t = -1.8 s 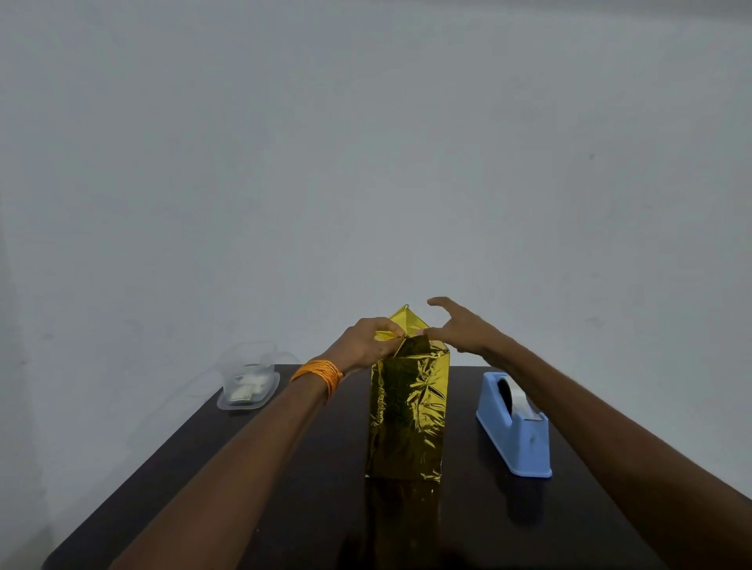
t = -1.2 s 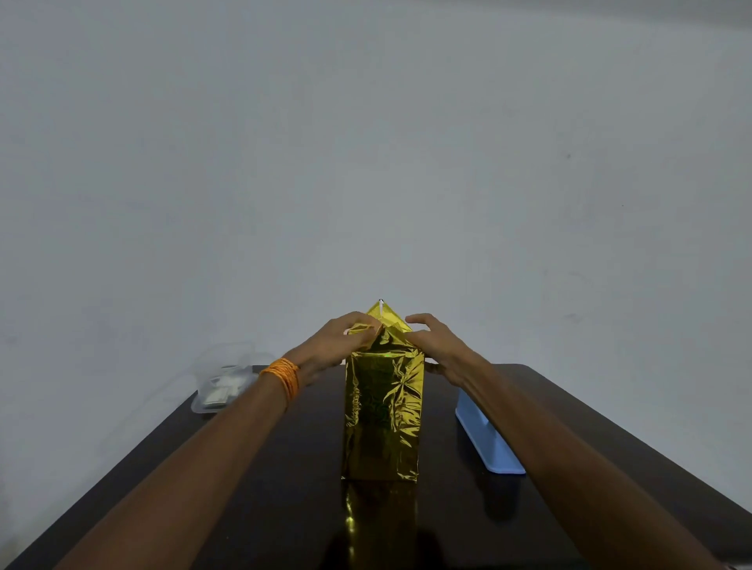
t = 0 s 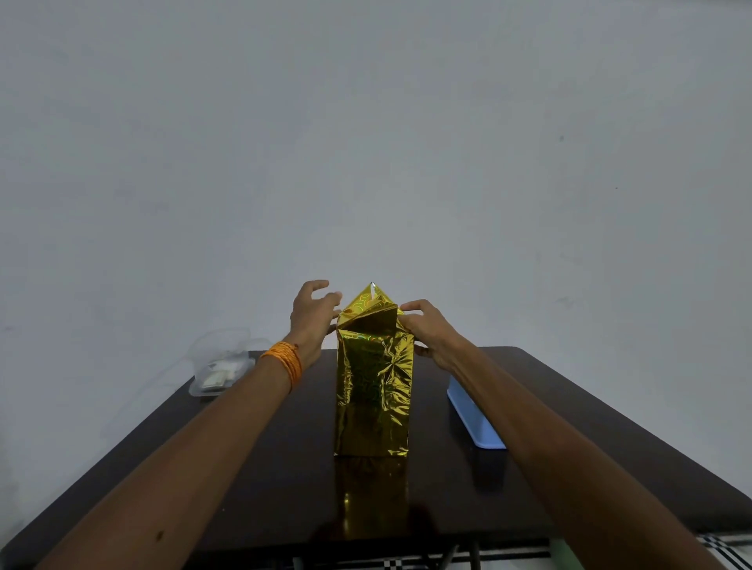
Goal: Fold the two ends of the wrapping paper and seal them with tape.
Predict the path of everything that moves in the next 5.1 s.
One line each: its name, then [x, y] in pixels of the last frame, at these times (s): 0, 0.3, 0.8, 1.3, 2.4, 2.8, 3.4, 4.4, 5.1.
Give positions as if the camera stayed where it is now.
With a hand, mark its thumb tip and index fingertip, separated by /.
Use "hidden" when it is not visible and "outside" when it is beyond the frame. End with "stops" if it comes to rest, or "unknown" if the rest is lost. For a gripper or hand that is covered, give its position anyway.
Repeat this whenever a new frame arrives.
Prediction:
piece of clear tape: hidden hidden hidden hidden hidden hidden [496, 399] [440, 285] [403, 282]
left hand: [338, 295]/[330, 283] [359, 269]/[355, 256] [440, 259]/[450, 253] [482, 355]/[491, 344] [499, 417]/[475, 401] [500, 417]/[475, 401] [499, 418]/[474, 401] [428, 263]/[435, 251] [386, 315]/[380, 299]
right hand: [396, 319]/[400, 310] [412, 299]/[419, 307] [472, 326]/[476, 330] [522, 367]/[527, 380] [479, 374]/[486, 383] [487, 377]/[494, 385] [495, 403]/[503, 418] [421, 339]/[439, 288] [387, 317]/[403, 281]

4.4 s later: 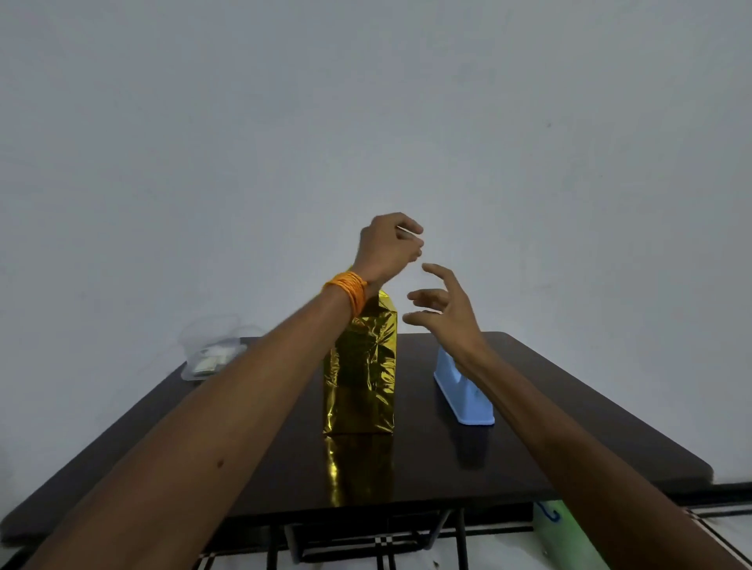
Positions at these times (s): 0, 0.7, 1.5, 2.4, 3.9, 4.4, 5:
box wrapped in gold foil paper: [362, 370] [357, 360] stops
piece of clear tape: [423, 267] [388, 264] [383, 253] [386, 260] [389, 249] [400, 272] [402, 273]
left hand: [412, 245]/[418, 233] [371, 295]/[365, 281] [364, 292]/[368, 261] [370, 280]/[369, 272] [367, 271]/[366, 272] [370, 274]/[367, 276] [370, 299]/[364, 297]
right hand: [404, 318]/[423, 270] [372, 298]/[388, 264] [378, 280]/[384, 250] [372, 290]/[387, 258] [377, 278]/[389, 248] [396, 296]/[398, 273] [395, 297]/[401, 276]

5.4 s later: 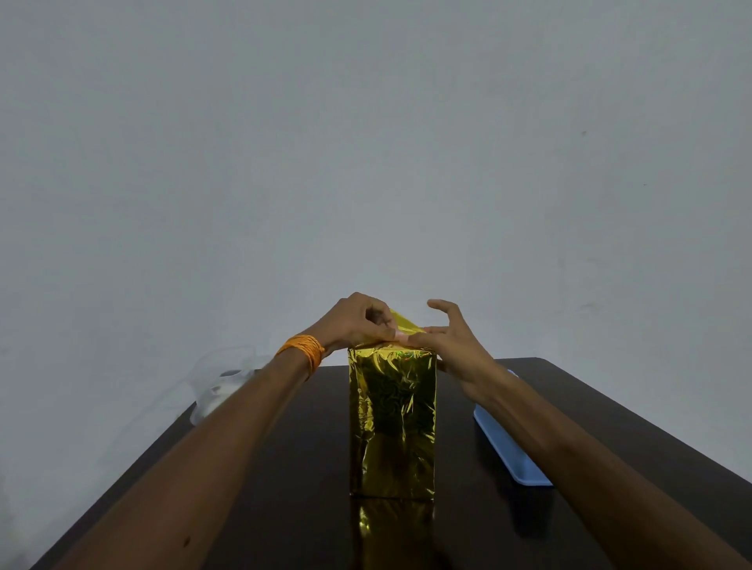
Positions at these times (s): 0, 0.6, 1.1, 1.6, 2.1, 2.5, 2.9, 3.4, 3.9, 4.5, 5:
piece of clear tape: [429, 303] [427, 309] [426, 311] [448, 302] [399, 278] [378, 297] [380, 304] hidden hidden hidden hidden
left hand: [401, 334]/[395, 331] [385, 333]/[388, 329] [395, 336]/[398, 334] [392, 333]/[394, 333] [394, 336]/[396, 334] [391, 336]/[391, 334] [390, 336]/[392, 334] [388, 321]/[393, 336] [396, 336]/[392, 337] [381, 321]/[381, 325] [496, 350]/[503, 341]
right hand: [399, 343]/[424, 304] [396, 349]/[418, 310] [395, 347]/[419, 310] [449, 304]/[448, 307] [408, 320]/[398, 279] [397, 330]/[379, 297] [403, 340]/[382, 305] [409, 328]/[412, 305] [416, 334]/[416, 323] [462, 341]/[459, 342] [534, 391]/[550, 417]

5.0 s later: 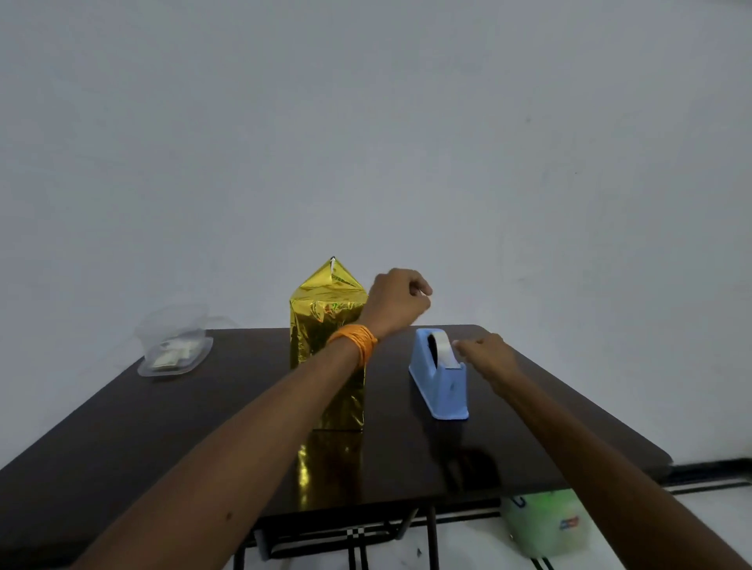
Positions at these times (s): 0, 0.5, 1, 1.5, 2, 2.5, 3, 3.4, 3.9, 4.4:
piece of clear tape: hidden hidden hidden [454, 373] [463, 373] [433, 335] [350, 266] [321, 272] [323, 293] [321, 296]
left hand: [421, 305]/[428, 298] [452, 386]/[433, 379] [451, 387]/[433, 376] [451, 387]/[433, 378] [430, 376]/[433, 365] [430, 327]/[426, 330] [348, 261]/[340, 264] [320, 270]/[309, 270] [324, 293]/[312, 288] [318, 295]/[301, 280]
right hand: [456, 343]/[467, 364] [444, 358]/[450, 363] [450, 356]/[454, 364] [455, 378]/[460, 393] [473, 359]/[461, 385] [457, 307]/[427, 338] [386, 291]/[396, 295] [337, 294]/[353, 290] [341, 296]/[354, 292] [343, 294]/[354, 294]

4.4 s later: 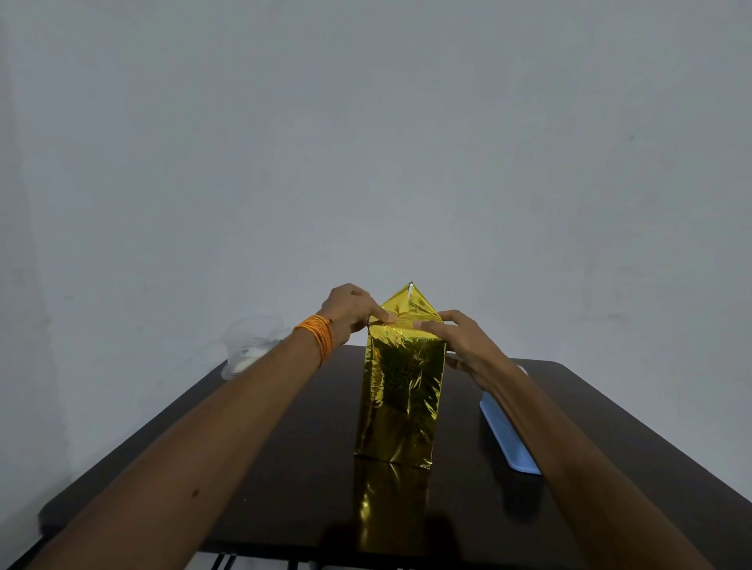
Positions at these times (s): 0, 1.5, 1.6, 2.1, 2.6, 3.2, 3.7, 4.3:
box wrapped in gold foil paper: [402, 389] [400, 382] [395, 385] [400, 396] [402, 396] [393, 387] [386, 379] [386, 379]
left hand: [390, 319]/[374, 302] [376, 311]/[362, 325] [375, 311]/[359, 326] [390, 313]/[384, 342] [374, 324]/[384, 338] [385, 324]/[384, 317] [375, 296]/[378, 301] [385, 293]/[386, 295]
right hand: [417, 321]/[427, 320] [442, 303]/[444, 304] [414, 312]/[418, 311] [385, 337]/[416, 324] [391, 341]/[420, 318] [424, 343]/[422, 321] [418, 340]/[422, 325] [419, 295]/[415, 303]

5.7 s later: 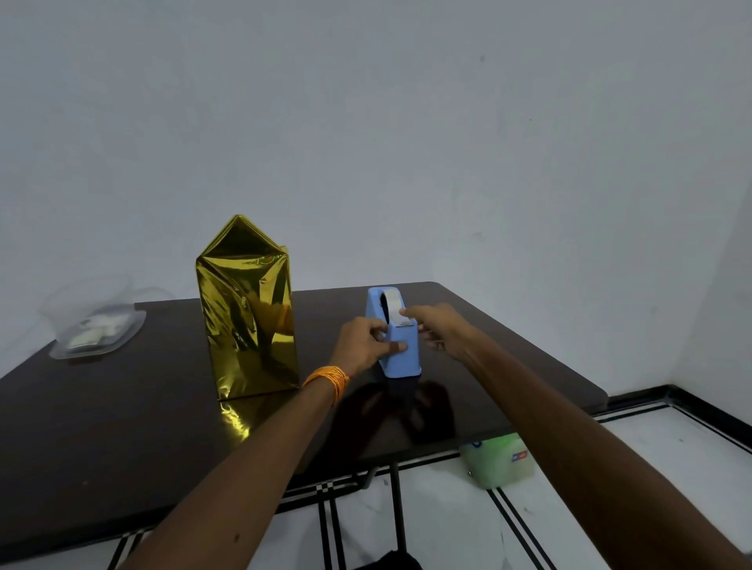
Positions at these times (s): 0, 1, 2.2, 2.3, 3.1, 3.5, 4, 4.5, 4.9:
piece of clear tape: hidden [405, 330] [351, 240] [319, 215] [247, 202] [259, 211] [264, 213] [274, 200] [242, 204]
left hand: [405, 344]/[388, 340] [407, 346]/[390, 336] [321, 230]/[331, 218] [278, 193]/[287, 181] [222, 244]/[225, 238] [211, 242]/[232, 238] [270, 258]/[261, 243] [287, 278]/[258, 249] [292, 286]/[261, 247]
right hand: [405, 314]/[410, 323] [406, 333]/[412, 342] [350, 255]/[355, 244] [317, 239]/[322, 222] [240, 235]/[251, 203] [249, 247]/[260, 214] [256, 250]/[265, 218] [272, 209]/[278, 210] [253, 232]/[246, 213]

